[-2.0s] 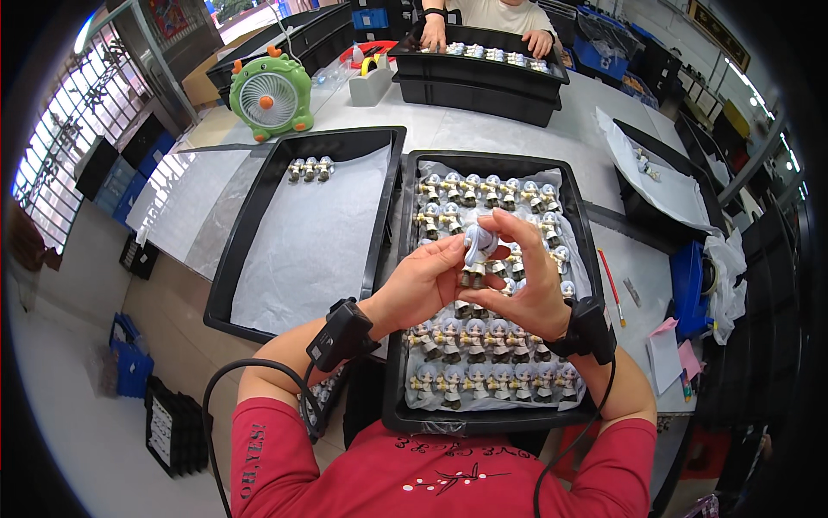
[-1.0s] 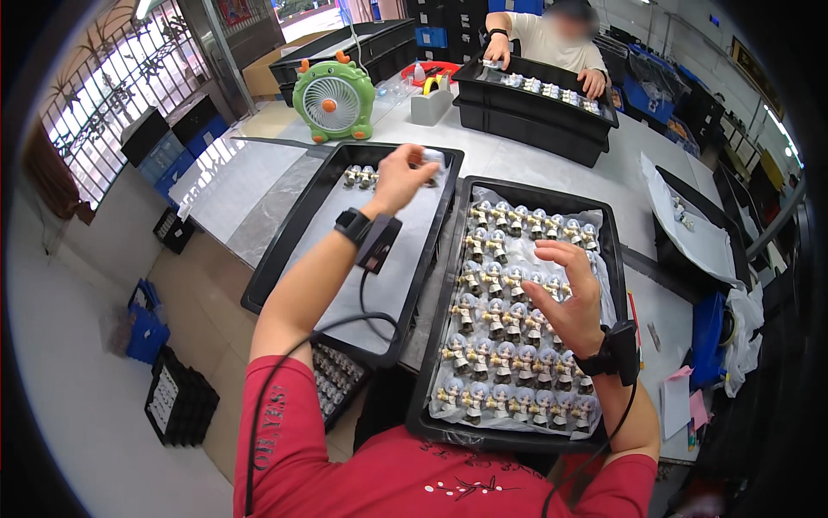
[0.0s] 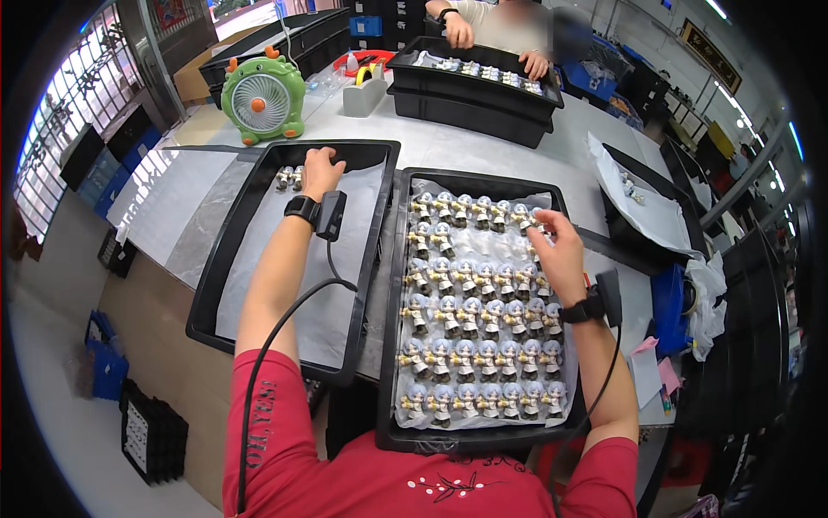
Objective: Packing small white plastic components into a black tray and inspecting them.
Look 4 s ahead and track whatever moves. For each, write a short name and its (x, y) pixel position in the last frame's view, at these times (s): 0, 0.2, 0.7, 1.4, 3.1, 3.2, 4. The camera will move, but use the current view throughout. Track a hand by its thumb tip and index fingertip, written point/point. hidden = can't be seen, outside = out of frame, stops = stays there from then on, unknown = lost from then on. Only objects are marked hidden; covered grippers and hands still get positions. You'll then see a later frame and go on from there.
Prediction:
small white and gold figurine: (542, 237) (537, 242) (485, 292) (476, 293) (491, 290) (492, 289) (474, 274)
left hand: (343, 161)/(331, 152) (396, 149)/(399, 145) (464, 275)/(477, 251) (460, 272)/(478, 247) (477, 270)/(507, 263) (478, 270)/(507, 263) (460, 252)/(480, 246)
right hand: (534, 234)/(541, 218) (538, 252)/(546, 237) (490, 283)/(494, 239) (467, 321)/(483, 254) (476, 332)/(526, 242) (476, 332)/(525, 241) (483, 325)/(523, 244)

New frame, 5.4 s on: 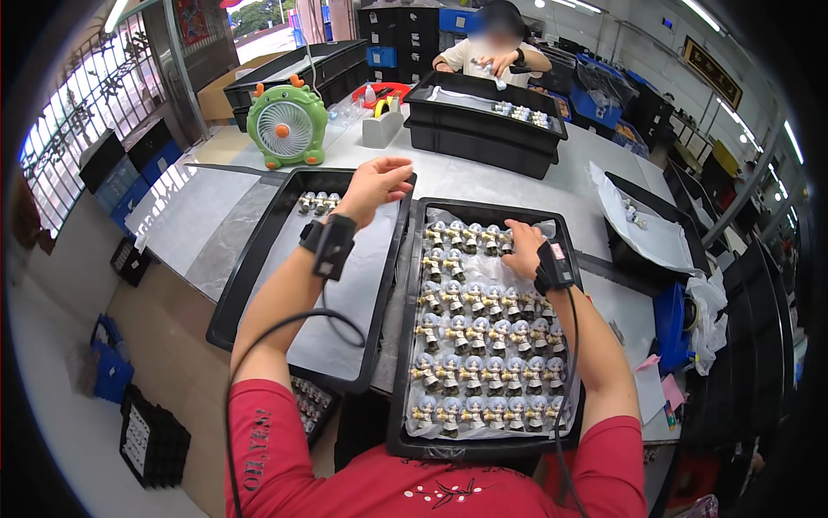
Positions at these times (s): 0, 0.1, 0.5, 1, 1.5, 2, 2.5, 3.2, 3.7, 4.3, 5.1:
small white and gold figurine: (507, 241) (509, 241) (485, 253) (473, 288) (472, 288) (472, 291) (481, 293) (481, 296) (407, 199) (396, 204) (375, 212)
left hand: (408, 171)/(407, 166) (425, 184)/(434, 179) (460, 281)/(463, 252) (468, 298)/(474, 258) (470, 297)/(473, 258) (477, 305)/(475, 268) (466, 289)/(482, 277) (467, 281)/(495, 275) (407, 198)/(410, 195) (379, 203)/(373, 197) (461, 286)/(474, 279)
right hand: (509, 256)/(509, 224) (511, 257)/(509, 231) (483, 275)/(499, 223) (471, 325)/(487, 262) (473, 321)/(487, 262) (471, 323)/(482, 267) (472, 326)/(494, 265) (471, 334)/(499, 263) (490, 311)/(502, 278) (506, 275)/(511, 258) (523, 248)/(530, 231)

